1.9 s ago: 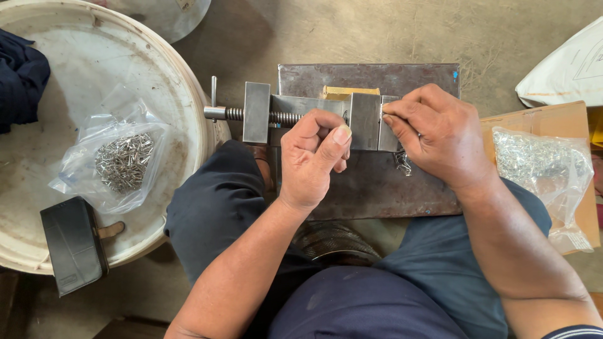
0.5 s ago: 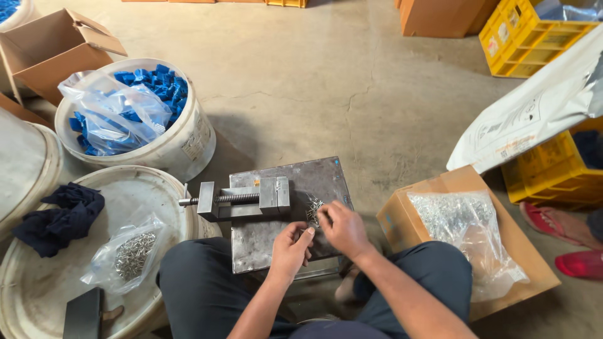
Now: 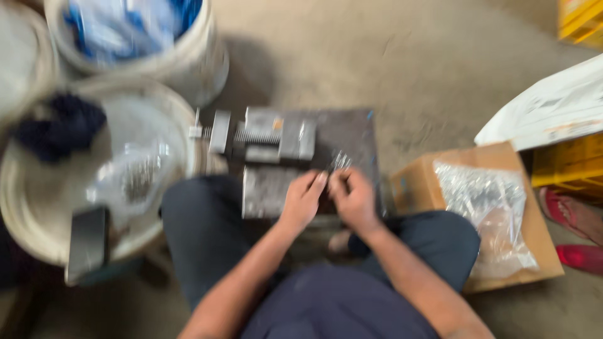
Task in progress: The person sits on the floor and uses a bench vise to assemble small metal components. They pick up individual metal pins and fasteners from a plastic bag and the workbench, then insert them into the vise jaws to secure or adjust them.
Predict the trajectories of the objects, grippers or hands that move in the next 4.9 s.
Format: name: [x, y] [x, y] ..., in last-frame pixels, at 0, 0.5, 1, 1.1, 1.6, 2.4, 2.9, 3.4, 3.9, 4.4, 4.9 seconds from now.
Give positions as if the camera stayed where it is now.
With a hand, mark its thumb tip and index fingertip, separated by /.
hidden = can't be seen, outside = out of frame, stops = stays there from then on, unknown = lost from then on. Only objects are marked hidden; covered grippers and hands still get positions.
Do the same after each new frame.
small metal pin: hidden [337, 180] [340, 177] [342, 178] [341, 172] [335, 174] [317, 127] hidden hidden hidden hidden
small metal pin: hidden hidden hidden hidden hidden hidden hidden [333, 172] [333, 177] [319, 125] [318, 127]
left hand: [323, 177]/[325, 185] [327, 181]/[335, 191] [331, 176]/[338, 173] [333, 176]/[339, 172] [332, 172]/[339, 172] [327, 172]/[335, 182] [328, 174]/[337, 171] [332, 175]/[336, 174] [333, 180]/[331, 173] [329, 174]/[326, 167] [329, 174]/[327, 167]
right hand: [333, 178]/[334, 178] [350, 185]/[348, 179] [347, 181]/[345, 181] [348, 181]/[345, 179] [345, 184]/[346, 182] [338, 176]/[340, 170] [320, 126]/[322, 123] [330, 148]/[331, 143] [336, 177]/[338, 172] [324, 122]/[325, 120] [325, 127]/[323, 123]

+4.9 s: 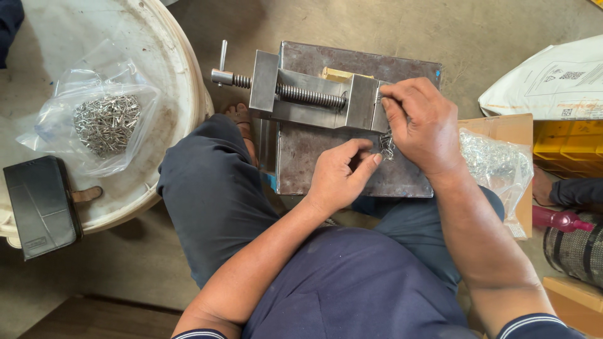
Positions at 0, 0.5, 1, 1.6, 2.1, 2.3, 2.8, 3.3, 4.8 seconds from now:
small metal pin: hidden hidden hidden [391, 136] [387, 144] [381, 145] [375, 145] [375, 145] [381, 95]
left hand: [378, 158]/[372, 147] [378, 158]/[372, 147] [377, 157]/[373, 146] [382, 158]/[376, 142] [382, 156]/[378, 139] [377, 154]/[382, 142] [371, 148]/[373, 141] stops
right hand: [388, 99]/[389, 93] [409, 116]/[410, 111] [406, 126]/[409, 121] [396, 134]/[400, 135] [391, 140]/[398, 141] [385, 144]/[392, 145] [382, 148]/[386, 142] [380, 150]/[383, 143] [391, 95]/[397, 73]

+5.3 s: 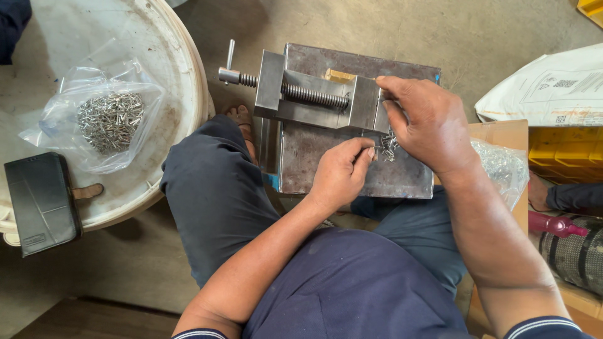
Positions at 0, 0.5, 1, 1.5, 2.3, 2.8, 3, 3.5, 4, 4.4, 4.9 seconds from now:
small metal pin: hidden hidden hidden hidden [360, 163] [360, 163] [360, 163] [380, 152] [376, 149] [382, 98] hidden
left hand: [371, 151]/[372, 144] [374, 153]/[379, 150] [379, 158]/[376, 161] [363, 147]/[370, 156] [346, 135]/[353, 137] [340, 134]/[349, 134] [344, 136]/[351, 135] [374, 155]/[374, 155] [368, 148]/[370, 155] [359, 143]/[362, 141] [345, 138]/[352, 138]
right hand: [389, 103]/[386, 82] [384, 157]/[385, 143] [385, 158]/[385, 151] [384, 143]/[385, 139] [391, 101]/[389, 90] [371, 162]/[373, 154] [366, 161]/[368, 157] [380, 156]/[388, 154] [380, 151]/[384, 146] [390, 98]/[393, 95] [400, 110]/[403, 101]

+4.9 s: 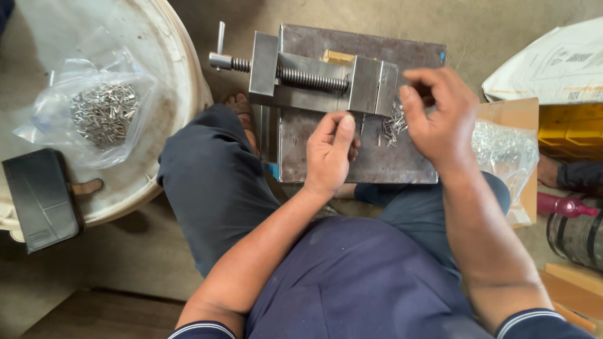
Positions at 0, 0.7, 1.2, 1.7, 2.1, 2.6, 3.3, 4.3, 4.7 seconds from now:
small metal pin: hidden [364, 150] [370, 139] [382, 141] [396, 102] [387, 81] hidden hidden hidden
left hand: [348, 123]/[355, 122] [348, 122]/[354, 122] [361, 127]/[361, 128] [381, 144]/[378, 149] [379, 141]/[376, 145] [381, 142]/[375, 146] [369, 133]/[370, 138] [386, 146]/[383, 148] [377, 141]/[378, 147]
right hand: [405, 91]/[408, 81] [367, 154]/[369, 142] [371, 137]/[378, 135] [386, 144]/[386, 138] [405, 103]/[407, 102] [395, 80]/[398, 78] [403, 124]/[405, 118] [395, 146]/[393, 146] [394, 131]/[396, 130]

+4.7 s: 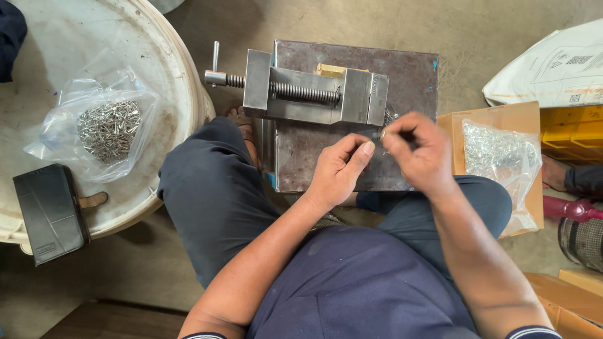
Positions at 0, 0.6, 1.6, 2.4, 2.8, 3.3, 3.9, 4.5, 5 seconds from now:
small metal pin: [381, 137] [370, 96] hidden hidden hidden hidden hidden hidden hidden
small metal pin: hidden hidden [383, 149] [389, 144] [380, 144] [379, 146] [387, 113] [372, 98] hidden
left hand: [370, 147]/[373, 152] [375, 148]/[371, 149] [374, 147]/[369, 141] [378, 151]/[372, 141] [381, 156]/[382, 149] [375, 152]/[375, 155] [374, 153]/[372, 147] [378, 155]/[373, 147] [373, 152]/[369, 144]
right hand: [387, 136]/[389, 135] [380, 95]/[382, 92] [385, 152]/[389, 150] [390, 144]/[392, 145] [390, 141]/[386, 142] [386, 146]/[382, 143] [391, 118]/[394, 114] [380, 98]/[381, 93] [405, 123]/[408, 119]

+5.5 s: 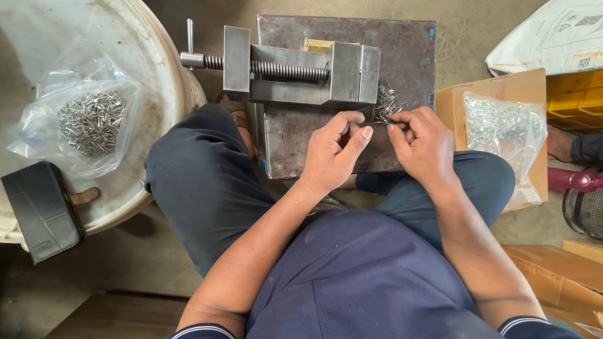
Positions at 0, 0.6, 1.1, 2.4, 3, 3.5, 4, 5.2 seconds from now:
small metal pin: hidden [376, 136] [380, 135] [376, 131] [378, 118] [365, 75] [366, 73] [361, 83]
left hand: [368, 132]/[364, 123] [368, 131]/[363, 121] [368, 131]/[364, 123] [371, 135]/[368, 135] [370, 134]/[369, 129] [373, 140]/[368, 131] stops
right hand: [392, 126]/[395, 119] [384, 139]/[383, 133] [385, 136]/[388, 129] [383, 136]/[379, 133] [386, 117]/[387, 112] [374, 71]/[378, 71] [374, 70]/[379, 70] [368, 82]/[366, 77]

